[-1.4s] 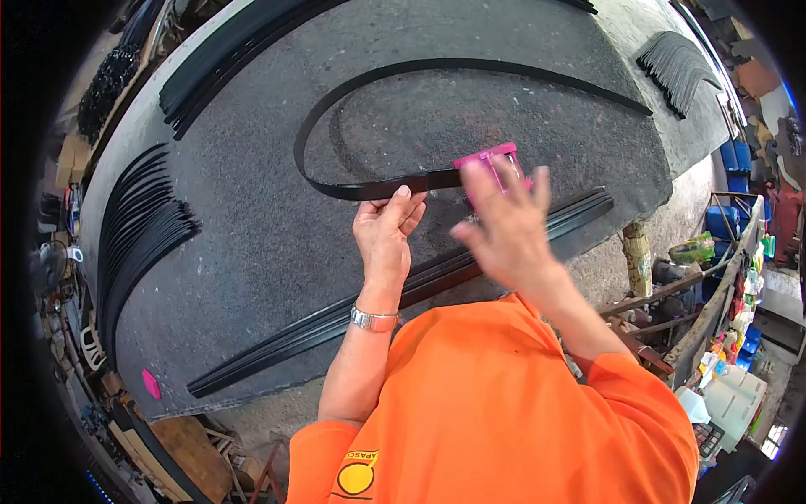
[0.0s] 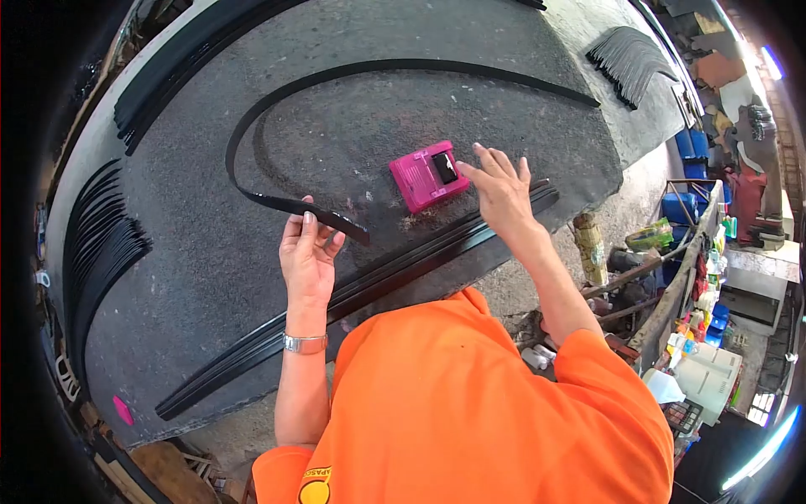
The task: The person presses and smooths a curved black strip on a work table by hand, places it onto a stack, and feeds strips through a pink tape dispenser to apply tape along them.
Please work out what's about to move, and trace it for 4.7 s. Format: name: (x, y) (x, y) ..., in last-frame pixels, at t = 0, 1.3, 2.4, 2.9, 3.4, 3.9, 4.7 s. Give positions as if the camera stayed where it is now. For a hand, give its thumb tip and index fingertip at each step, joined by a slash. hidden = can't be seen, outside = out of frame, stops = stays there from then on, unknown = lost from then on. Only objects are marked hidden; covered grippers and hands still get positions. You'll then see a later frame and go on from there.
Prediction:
long black strip: (309, 79) (223, 135) (221, 132) (224, 130) (249, 114) (261, 100) (245, 111)
left hand: (310, 214)/(311, 200) (284, 271)/(291, 249) (282, 269)/(288, 249) (282, 265)/(288, 248) (294, 235)/(297, 241) (310, 222)/(311, 227) (288, 251)/(298, 245)
right hand: (486, 183)/(463, 166) (343, 296)/(303, 295) (345, 282)/(306, 286) (356, 305)/(318, 307) (369, 290)/(340, 241) (359, 256)/(353, 192) (321, 265)/(303, 246)

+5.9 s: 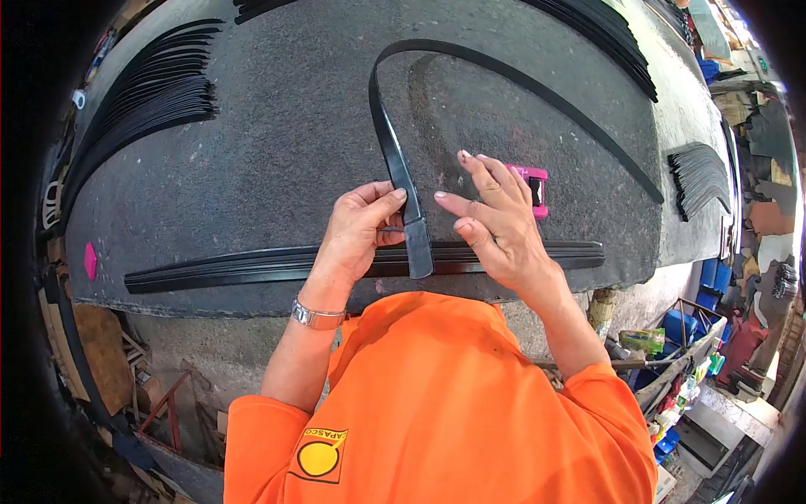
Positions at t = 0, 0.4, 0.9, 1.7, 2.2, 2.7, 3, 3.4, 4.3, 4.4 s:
long black strip: (435, 45) (433, 46) (436, 49) (423, 42) (429, 41) (435, 41) (438, 43) (443, 45) (461, 74) (461, 74)
left hand: (400, 189)/(405, 194) (399, 190)/(402, 193) (419, 172)/(421, 178) (370, 150)/(383, 153) (384, 147)/(392, 149) (403, 154)/(408, 160) (418, 168)/(419, 164) (397, 147)/(410, 166) (312, 127)/(329, 95) (453, 244)/(511, 220)
right hand: (453, 227)/(442, 201) (446, 198)/(443, 160) (405, 232)/(416, 163) (585, 209)/(603, 200) (583, 209)/(602, 200) unknown

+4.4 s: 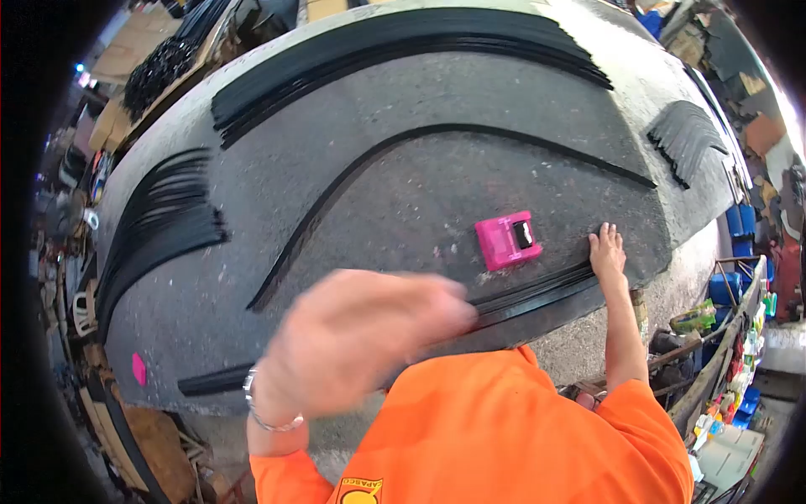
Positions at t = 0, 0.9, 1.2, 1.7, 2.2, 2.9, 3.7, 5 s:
long black strip: (413, 132) (413, 132) (413, 132) (413, 132) (413, 132) (413, 132) (427, 189) (446, 188)
left hand: (400, 330)/(432, 304) (382, 232)/(368, 213) (399, 231)/(373, 218) (392, 229)/(371, 218) (378, 224)/(361, 223) (448, 168)/(440, 132) (460, 165)/(465, 158) (454, 175)/(458, 168)
right hand: (591, 236)/(605, 223) (577, 247)/(582, 235) (624, 227)/(631, 211) (630, 237)/(632, 227) (626, 217)/(629, 199) (626, 216)/(628, 200) (606, 188)/(611, 171) (588, 244)/(578, 227)

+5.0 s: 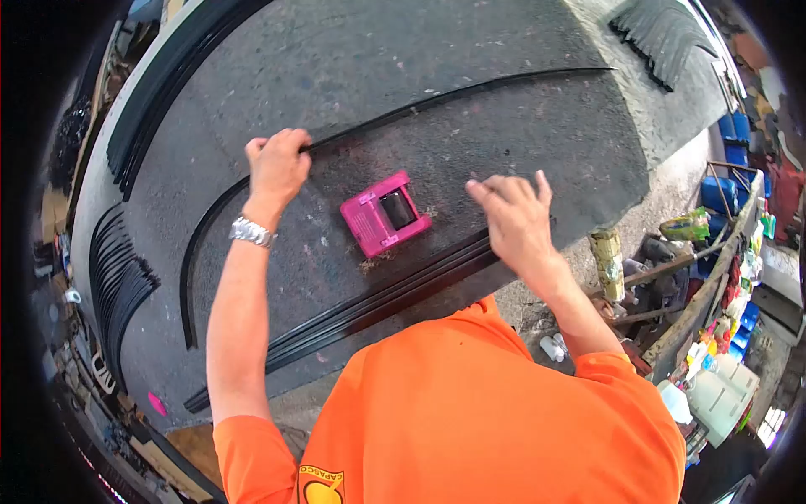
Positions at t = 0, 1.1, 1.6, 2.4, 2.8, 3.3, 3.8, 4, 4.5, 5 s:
long black strip: (346, 134) (378, 134) (384, 132) (397, 126) (401, 125) (401, 121) (398, 120) (397, 121) (403, 120) (405, 119)
left hand: (301, 153)/(304, 144) (327, 159)/(330, 149) (327, 158)/(330, 149) (325, 157)/(328, 150) (325, 158)/(328, 151) (343, 145)/(346, 136) (357, 138)/(360, 128) stops
right hand: (499, 205)/(478, 185) (442, 168)/(446, 120) (446, 151)/(454, 104) (481, 136)/(495, 94) (466, 142)/(475, 100) (467, 139)/(479, 97) (442, 145)/(449, 101) (416, 158)/(417, 113) (460, 141)/(469, 99) (444, 146)/(453, 101)

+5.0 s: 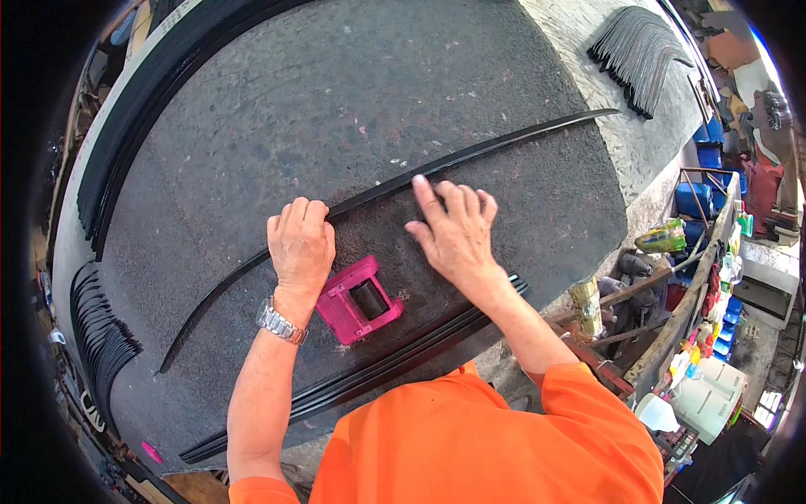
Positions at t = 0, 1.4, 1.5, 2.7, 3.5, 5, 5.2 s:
long black strip: (370, 195) (345, 220) (345, 219) (355, 213) (367, 161) stops
left hand: (323, 223)/(323, 213) (269, 275)/(267, 268) (269, 274)/(267, 267) (269, 273)/(267, 268) (305, 225)/(300, 219) stops
right hand: (414, 227)/(421, 180) (414, 265)/(400, 226) (411, 256)/(403, 213) (392, 253)/(388, 207) (424, 200)/(428, 151) (416, 170)/(413, 130) (429, 160)/(431, 122)

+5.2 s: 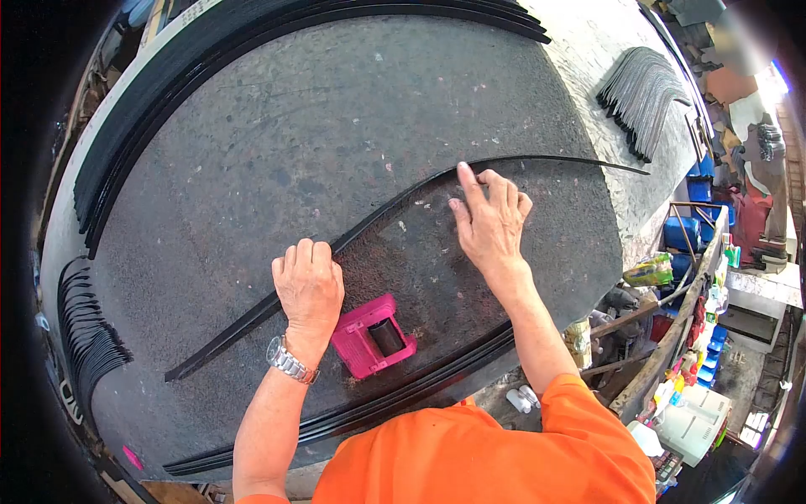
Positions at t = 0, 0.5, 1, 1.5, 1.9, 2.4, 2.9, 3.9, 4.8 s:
long black strip: (398, 199) (363, 216) (351, 236) (358, 235) (334, 209) (337, 222) (340, 221) (352, 210) (357, 225)
left hand: (328, 262)/(326, 254) (284, 288)/(277, 270) (249, 352)/(246, 343) (257, 357)/(252, 352) (236, 344)/(231, 340) (242, 352)/(239, 347) (242, 352)/(239, 347) (241, 351)/(238, 345) (372, 373)/(343, 322)
right hand: (453, 205)/(461, 169) (393, 251)/(393, 200) (429, 343)/(391, 336) (423, 299)/(402, 266) (375, 245)/(366, 195) (374, 251)/(371, 200) (357, 261)/(343, 218) (420, 221)/(429, 173) (458, 317)/(470, 279)

